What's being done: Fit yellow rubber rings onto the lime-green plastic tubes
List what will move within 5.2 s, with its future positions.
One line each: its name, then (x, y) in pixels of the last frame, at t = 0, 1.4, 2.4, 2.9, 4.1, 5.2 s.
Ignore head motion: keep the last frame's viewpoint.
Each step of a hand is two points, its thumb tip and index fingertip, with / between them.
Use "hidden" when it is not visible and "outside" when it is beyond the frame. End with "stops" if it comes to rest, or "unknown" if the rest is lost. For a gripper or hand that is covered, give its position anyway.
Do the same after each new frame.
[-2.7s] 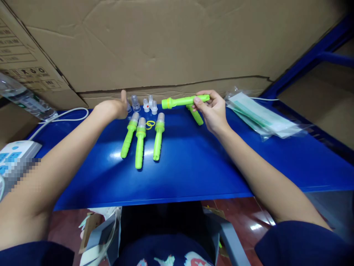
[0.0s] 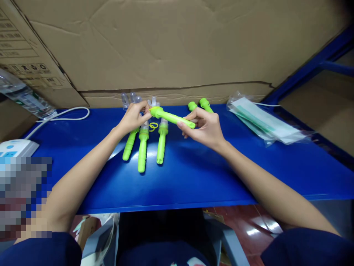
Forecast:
lime-green plastic tube: (172, 118) (193, 120) stops
lime-green plastic tube: (162, 144) (162, 144) (162, 144) (162, 144) (171, 120) (185, 108)
yellow rubber ring: (152, 112) (173, 121) (169, 123) (157, 122) hidden (160, 128)
yellow rubber ring: hidden hidden hidden hidden (159, 123) (171, 110)
clear plastic dome cap: (164, 122) (164, 122) (164, 122) (164, 122) (151, 124) (148, 116)
left hand: (148, 114)/(147, 115) (170, 121)/(164, 115) (174, 127)/(165, 118) (154, 122)/(157, 118) (158, 131)/(155, 126) (153, 124)/(152, 116)
right hand: (177, 125)/(187, 124) (167, 125)/(170, 125) (168, 126)/(168, 124) (159, 142)/(159, 139) (176, 122)/(176, 116) (195, 105)/(197, 103)

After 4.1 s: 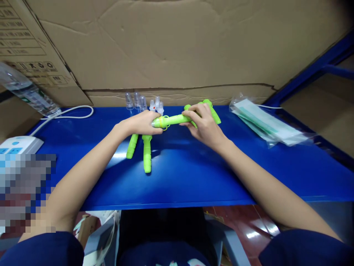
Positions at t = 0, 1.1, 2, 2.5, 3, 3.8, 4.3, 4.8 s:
lime-green plastic tube: (175, 120) (189, 108) (189, 109) (190, 110) (186, 113) (185, 117) (181, 116) (178, 114)
yellow rubber ring: (162, 122) (174, 110) (173, 112) (174, 112) (171, 116) (170, 122) (161, 112) (155, 109)
clear plastic dome cap: (155, 123) (152, 116) (153, 101) (153, 92) (129, 104) (132, 106) stops
small white plastic insert: hidden (156, 115) (158, 108) (153, 105) stops
left hand: (161, 130)/(158, 125) (156, 123)/(156, 116) (153, 109)/(153, 99) (155, 102)/(153, 92) (132, 113)/(126, 95) (173, 126)/(171, 121) (160, 117)/(161, 111) (152, 111)/(154, 111)
right hand: (180, 121)/(180, 115) (199, 105)/(201, 103) (198, 105)/(200, 104) (199, 105)/(200, 104) (195, 108)/(196, 106) (195, 108)/(194, 109) (185, 115)/(193, 116) (184, 118)/(190, 117)

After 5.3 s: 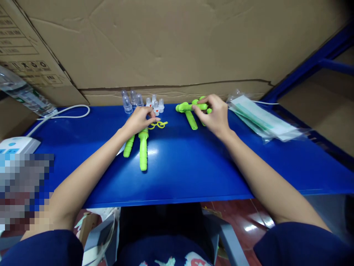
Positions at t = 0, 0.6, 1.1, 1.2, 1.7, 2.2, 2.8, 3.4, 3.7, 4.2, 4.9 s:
lime-green plastic tube: (191, 107) (184, 114) (186, 120) stops
lime-green plastic tube: (143, 151) (143, 151) (168, 127) (171, 123) (177, 122) (176, 113) (187, 105) (188, 107) (187, 107) (186, 108) (179, 114)
yellow rubber ring: hidden hidden (157, 116) (159, 116) (163, 119) (167, 113) (172, 105) (172, 108) (172, 108) (170, 110) (164, 114)
clear plastic dome cap: hidden hidden (148, 109) (149, 110) (154, 117) (151, 114) (149, 114) (147, 109) (148, 105) (132, 94) (125, 106)
left hand: (160, 119)/(153, 121) (151, 124)/(144, 123) unknown
right hand: (192, 106)/(198, 107) (181, 125)/(181, 123) (168, 123)/(168, 135) (170, 120)/(173, 129) (175, 125)/(178, 123) (182, 117)/(184, 104) (195, 102)/(195, 103) (193, 103)/(195, 104) (193, 104)/(195, 105) (190, 104)/(194, 106) (187, 109)/(188, 110)

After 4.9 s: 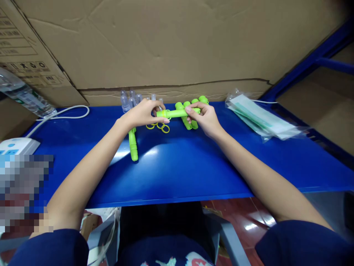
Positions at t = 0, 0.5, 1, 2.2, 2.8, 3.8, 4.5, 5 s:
lime-green plastic tube: (178, 113) (178, 115) (174, 117) hidden (177, 116) (172, 106) stops
lime-green plastic tube: (133, 143) (133, 143) (133, 143) (133, 143) (133, 143) (133, 143) (157, 138) (160, 123)
yellow rubber ring: (164, 114) (165, 117) (159, 111) (141, 108) (151, 110) (162, 112) (167, 117) (165, 120)
yellow rubber ring: hidden hidden hidden hidden hidden hidden (147, 120) (145, 112)
left hand: (167, 120)/(163, 112) (168, 121)/(166, 118) (156, 116)/(157, 114) (139, 107)/(133, 106) (151, 109)/(146, 104) (140, 117)/(135, 112) (155, 113)/(148, 115) (148, 101)/(143, 108)
right hand: (186, 108)/(187, 109) (188, 108)/(189, 110) (176, 120)/(184, 119) unknown

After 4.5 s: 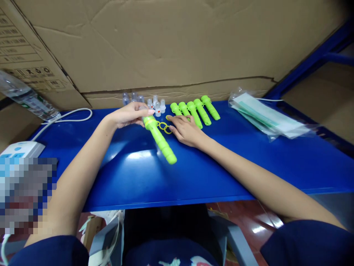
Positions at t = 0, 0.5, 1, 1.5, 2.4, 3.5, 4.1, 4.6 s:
lime-green plastic tube: (160, 140) (163, 124) (185, 112) (173, 117) (183, 106) (182, 110) stops
yellow rubber ring: (149, 121) (147, 114) (165, 112) (156, 120) (166, 110) (165, 115) stops
clear plastic dome cap: hidden hidden (157, 112) (145, 121) (148, 118) (146, 107) (135, 89) hidden
left hand: (157, 114)/(151, 116) (151, 102)/(146, 110) (162, 109)/(157, 112) (151, 110)/(145, 125) (153, 108)/(147, 123) (150, 113)/(148, 104) (142, 95)/(134, 85) unknown
right hand: (170, 127)/(166, 119) (170, 130)/(162, 122) (189, 101)/(186, 115) (178, 121)/(180, 115) (194, 103)/(195, 99) (191, 105)/(192, 103) (190, 106)/(192, 104) (188, 108)/(190, 106)

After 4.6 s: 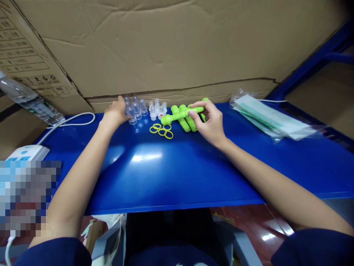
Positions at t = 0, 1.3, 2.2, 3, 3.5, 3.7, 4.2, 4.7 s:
lime-green plastic tube: (182, 115) (180, 120) (170, 125) (169, 124) (175, 120) (181, 119) (186, 114) (174, 118)
yellow rubber ring: (166, 120) (170, 125) (160, 110) (156, 113) (158, 116) (161, 116) (156, 120) (150, 127)
right hand: (189, 111)/(191, 109) (190, 111)/(191, 112) (170, 137)/(172, 131) (170, 136)/(174, 133) (187, 126)/(179, 122) (192, 119)/(183, 115) (189, 116)/(186, 119) (175, 126)/(176, 122)

